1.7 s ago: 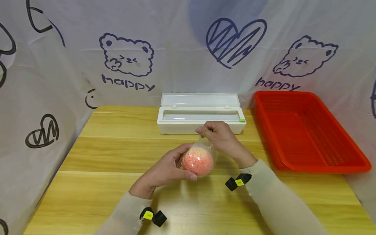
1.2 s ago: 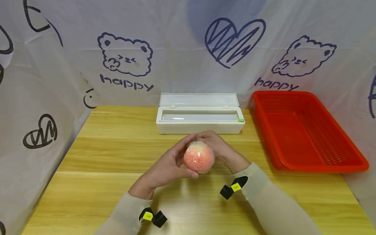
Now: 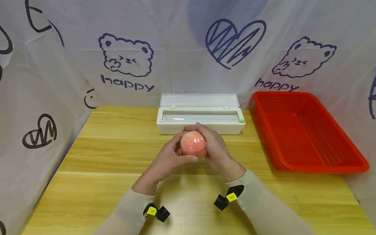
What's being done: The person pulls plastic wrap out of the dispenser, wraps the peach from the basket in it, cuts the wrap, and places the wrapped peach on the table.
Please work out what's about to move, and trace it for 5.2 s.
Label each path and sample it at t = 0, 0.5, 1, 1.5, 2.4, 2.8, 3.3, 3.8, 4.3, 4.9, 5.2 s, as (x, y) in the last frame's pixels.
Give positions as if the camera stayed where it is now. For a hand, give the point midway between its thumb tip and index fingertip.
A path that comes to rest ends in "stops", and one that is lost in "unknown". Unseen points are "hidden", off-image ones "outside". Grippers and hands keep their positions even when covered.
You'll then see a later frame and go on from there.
pink peach in clear plastic wrap: (193, 144) (195, 143) (192, 138) (190, 140) (187, 139) (196, 141) (198, 141) (197, 141) (193, 146) (195, 146) (198, 144)
left hand: (193, 143) (194, 141) (194, 137) (183, 127) (182, 127) (191, 137) (198, 138) (198, 137) (187, 133) (188, 133) (189, 130)
right hand: (191, 125) (191, 125) (192, 120) (189, 125) (193, 120) (193, 122) (201, 122) (199, 124) (194, 132) (195, 131) (198, 128)

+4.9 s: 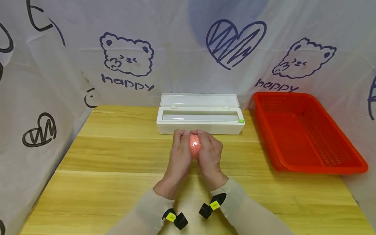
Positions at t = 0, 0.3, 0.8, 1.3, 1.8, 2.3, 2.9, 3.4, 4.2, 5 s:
pink peach in clear plastic wrap: (194, 146) (198, 144) (196, 147) (198, 146) (197, 146) (197, 149) (195, 143) (185, 138) (194, 141) (195, 140)

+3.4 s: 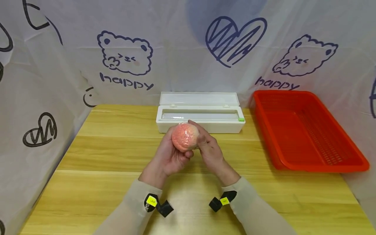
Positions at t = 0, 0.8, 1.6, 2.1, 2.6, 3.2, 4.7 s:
pink peach in clear plastic wrap: (185, 137) (194, 140) (195, 139) (195, 142) (196, 144) (200, 136) (198, 144)
right hand: (194, 125) (197, 132) (195, 125) (193, 128) (192, 128) (197, 122) (198, 128)

